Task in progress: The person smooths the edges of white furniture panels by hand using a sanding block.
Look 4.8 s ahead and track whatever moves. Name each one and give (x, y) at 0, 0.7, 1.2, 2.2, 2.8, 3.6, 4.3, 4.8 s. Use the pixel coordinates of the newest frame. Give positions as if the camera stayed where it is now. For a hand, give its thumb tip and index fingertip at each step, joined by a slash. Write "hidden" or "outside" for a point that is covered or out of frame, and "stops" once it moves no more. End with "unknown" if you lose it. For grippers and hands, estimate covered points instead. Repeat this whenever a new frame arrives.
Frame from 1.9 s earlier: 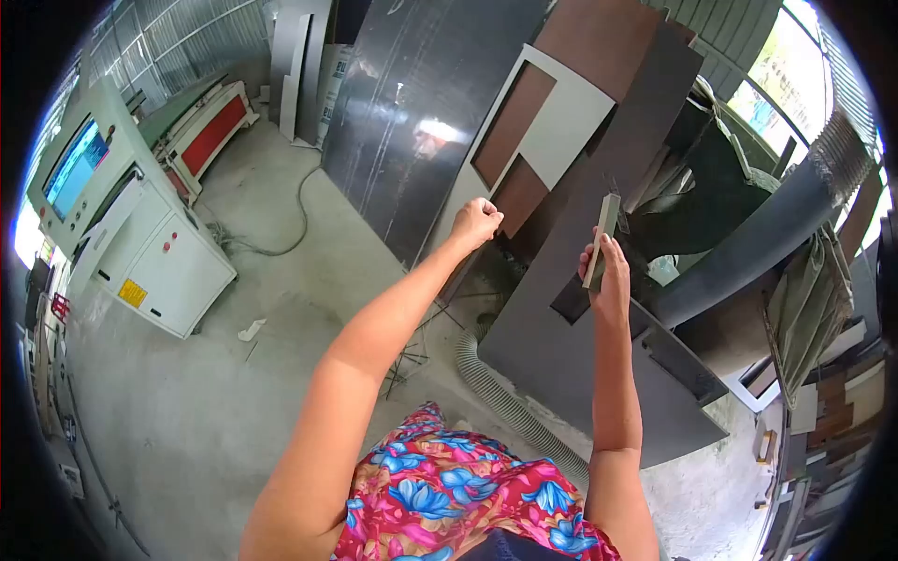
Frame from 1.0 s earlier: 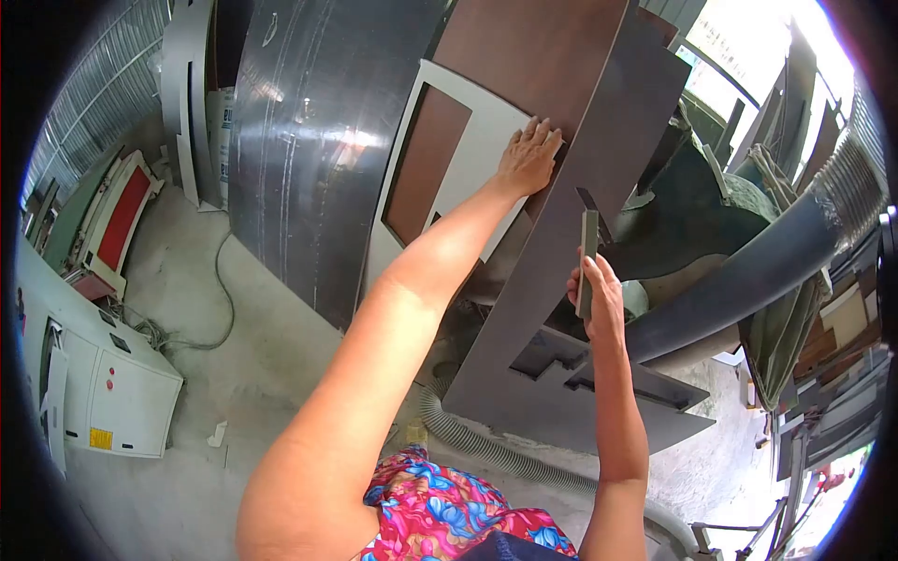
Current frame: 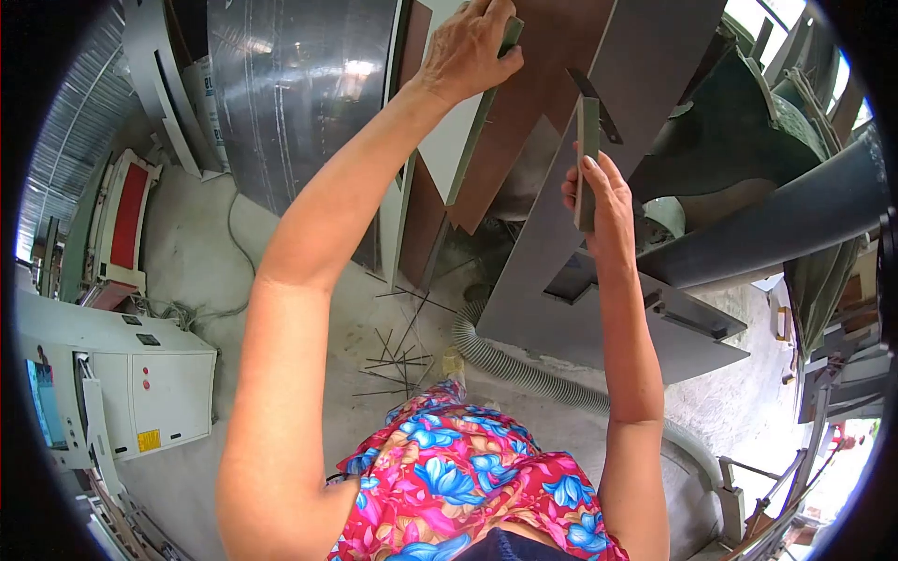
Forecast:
white furniture panel with cutout: (438, 133) (481, 157) (452, 144) (444, 184) (460, 205) (485, 179) (503, 167) (451, 232)
sanding block with metal blade: (586, 158) (586, 103) (541, 96) (517, 138) (555, 129) (640, 236) (686, 222) (617, 342)
left hand: (516, 44)/(509, 15) (577, 218)/(587, 188) (507, 210)/(489, 158) (466, 61)/(451, 83) (502, 68)/(481, 83) (529, 55)/(507, 70) (530, 19)/(506, 38) (452, 72)/(449, 106)
right hand: (587, 160)/(577, 149) (589, 119)/(571, 108) (549, 116)/(516, 108) (522, 171)/(512, 155) (557, 157)/(526, 145) (630, 253)/(634, 218) (631, 220)/(658, 214) (537, 384)/(583, 328)

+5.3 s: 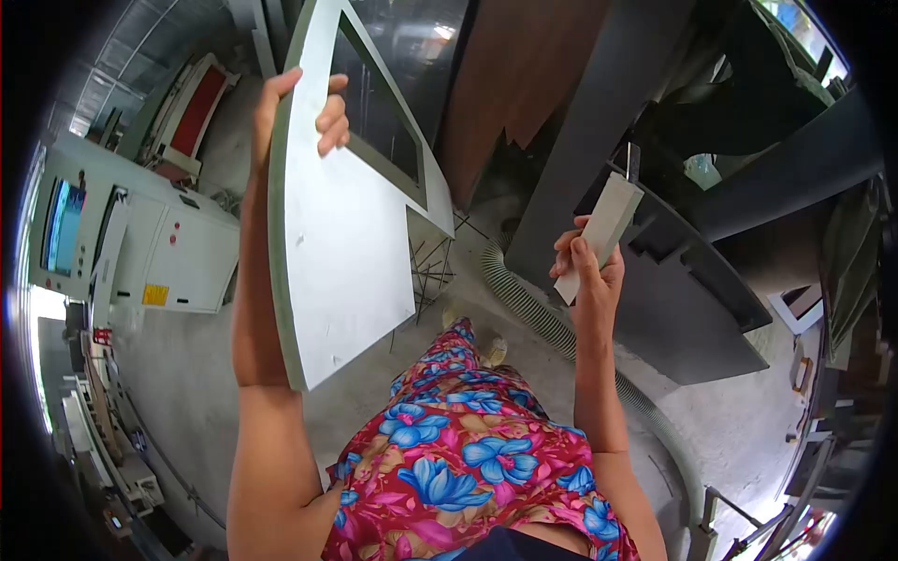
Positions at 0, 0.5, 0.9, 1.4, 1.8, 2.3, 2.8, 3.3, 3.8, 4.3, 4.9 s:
white furniture panel with cutout: (358, 196) (308, 457) outside outside outside outside outside outside stops
sanding block with metal blade: (600, 234) (576, 398) (526, 499) outside outside outside outside outside outside outside outside
left hand: (296, 74)/(348, 84) (253, 424)/(297, 403) outside outside outside outside outside outside outside outside outside
right hand: (580, 239)/(580, 221) (559, 401)/(566, 383) (509, 505)/(513, 492) outside outside outside outside outside outside outside outside

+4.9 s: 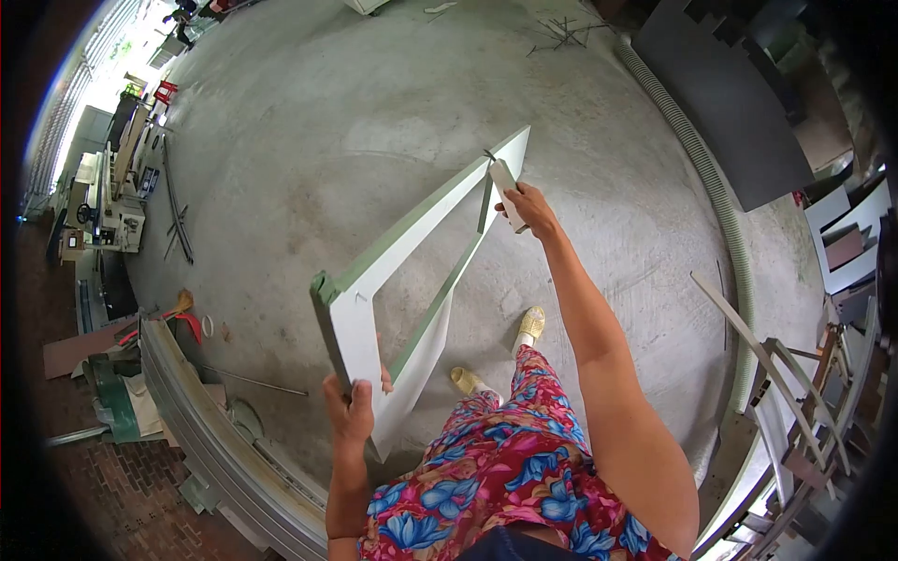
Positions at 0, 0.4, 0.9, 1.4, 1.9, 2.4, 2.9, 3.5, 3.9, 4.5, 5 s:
white furniture panel with cutout: (435, 320) (432, 370) (427, 384) (398, 346) (389, 313) (378, 322) (375, 351) (367, 363) (392, 326) (452, 236) (455, 240)
sanding block with metal blade: (508, 195) (491, 250) (459, 388) (562, 218) (569, 206) (558, 218) (543, 280) (504, 397) (581, 237) (535, 171) (531, 170)
left hand: (363, 382)/(375, 346) (379, 385)/(394, 389) (394, 399)/(398, 396) (426, 443)/(409, 394) (406, 426)/(385, 370) (399, 427)/(383, 373) (407, 438)/(389, 388) (403, 442)/(387, 393) (388, 427)/(374, 381) (357, 394)/(361, 370) (359, 382)/(359, 356)
right hand: (506, 190)/(504, 191) (492, 250)/(490, 240) (465, 405)/(454, 377) (561, 216)/(563, 211) (566, 201)/(565, 199) (555, 213)/(554, 212) (545, 280)/(544, 271) (516, 411)/(517, 387) (579, 229)/(576, 228) (533, 164)/(533, 169) (531, 164)/(530, 170)

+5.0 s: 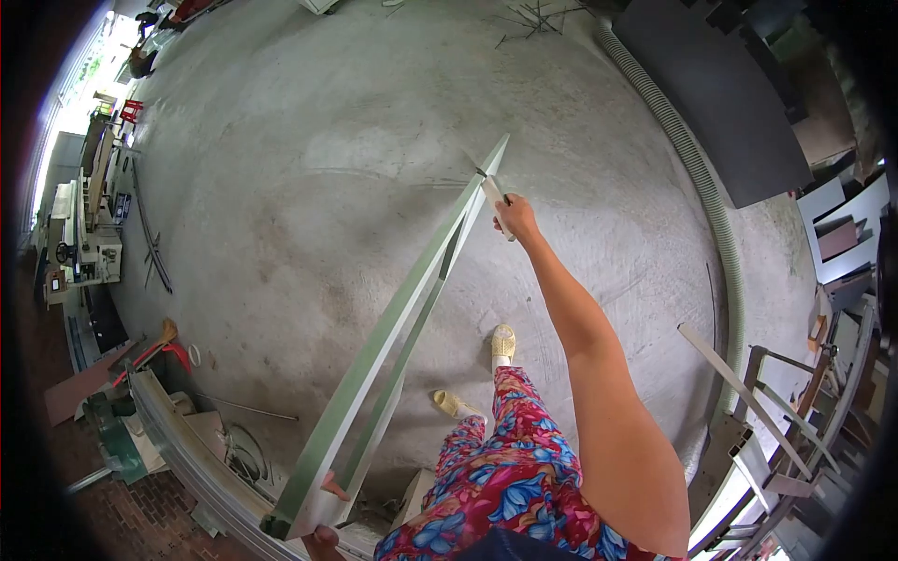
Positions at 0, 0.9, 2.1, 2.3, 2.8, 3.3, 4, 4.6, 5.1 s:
white furniture panel with cutout: (403, 344) (383, 464) (371, 379) (370, 373) (367, 378) (343, 446) (358, 452) (360, 472) (373, 500)
sanding block with metal blade: (498, 208) (436, 329) (526, 213) (525, 200) (512, 223) (503, 341) (464, 289) (450, 318) (430, 406)
left hand: (324, 522)/(323, 472) (321, 512)/(331, 463) (345, 503)/(326, 472) (332, 494)/(324, 472) (321, 488)/(312, 467) (267, 472)/(292, 438) (227, 469)/(284, 424) (236, 471)/(291, 426) (281, 493)/(323, 448)
right hand: (498, 202)/(498, 206) (432, 341)/(442, 312) (523, 211)/(525, 211) (529, 203)/(533, 202) (513, 224)/(513, 218) (511, 352)/(495, 329) (462, 290)/(462, 286) (450, 320)/(450, 315) (432, 415)/(431, 395)

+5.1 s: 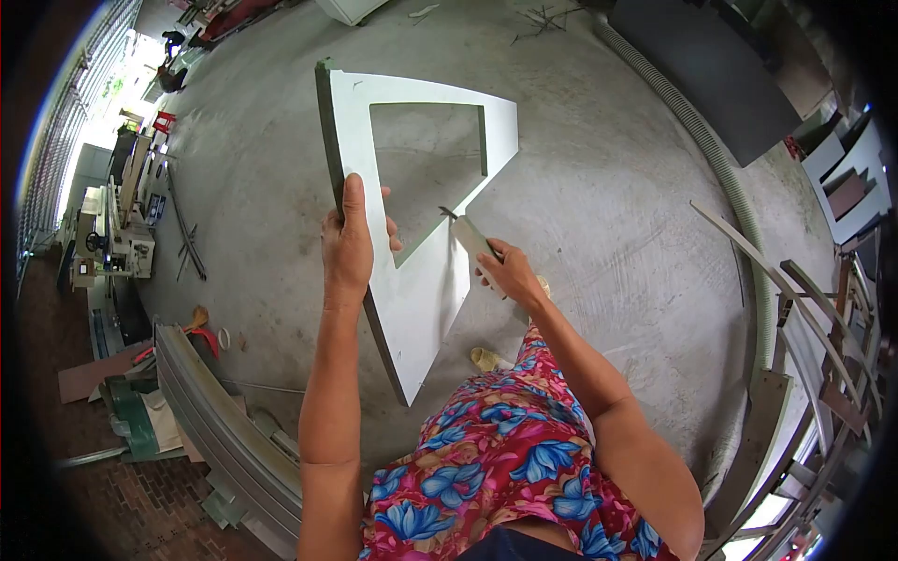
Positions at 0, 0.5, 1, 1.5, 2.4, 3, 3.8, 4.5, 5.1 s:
white furniture panel with cutout: (428, 250) (428, 248) (405, 206) (392, 190) (410, 232) (424, 263) (416, 258) (443, 261) (445, 253)
sanding block with metal blade: (478, 252) (507, 243) (499, 186) (494, 189) (451, 261) (437, 304) (420, 226) (431, 316) (432, 282)
left hand: (349, 175)/(387, 199) (355, 189)/(366, 202) (347, 199)/(358, 221) (361, 213)/(361, 216) (394, 244)/(388, 240) (399, 253)/(379, 248) (345, 228)/(347, 213) (347, 227)/(347, 217) (355, 241)/(334, 227)
right hand: (481, 256)/(478, 246) (513, 254)/(513, 241) (499, 188)/(501, 190) (496, 189)/(499, 191) (461, 268)/(455, 255) (449, 321)/(441, 307) (427, 274)/(435, 205) (451, 350)/(440, 300) (454, 320)/(439, 269)

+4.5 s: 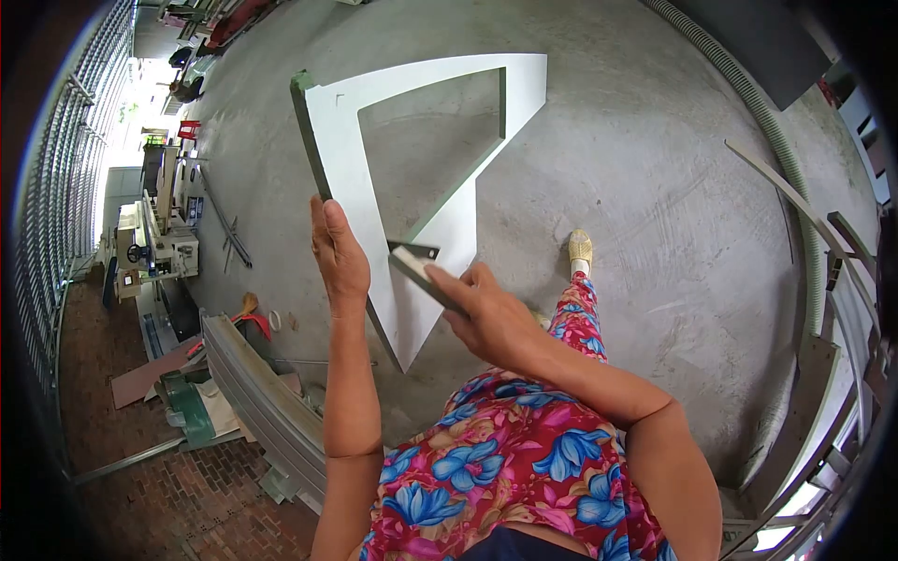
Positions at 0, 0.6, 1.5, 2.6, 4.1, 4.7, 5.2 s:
white furniture panel with cutout: (438, 222) (436, 213) (401, 183) (393, 193) (434, 112) (447, 153) (443, 159)
sanding block with metal blade: (428, 280) (423, 245) (516, 201) (492, 204) (595, 181) (575, 191) (564, 242)
left hand: (327, 201)/(337, 190) (334, 213)/(325, 202) (271, 157)/(326, 152) (265, 166)/(318, 161) (267, 118)/(301, 120) (281, 183)/(315, 175) (283, 193)/(317, 182)
right hand: (454, 315)/(436, 263) (450, 283)/(429, 231) (521, 217)/(522, 197) (505, 218)/(497, 194) (602, 184)/(605, 169) (578, 194)/(583, 175) (565, 255)/(574, 220)

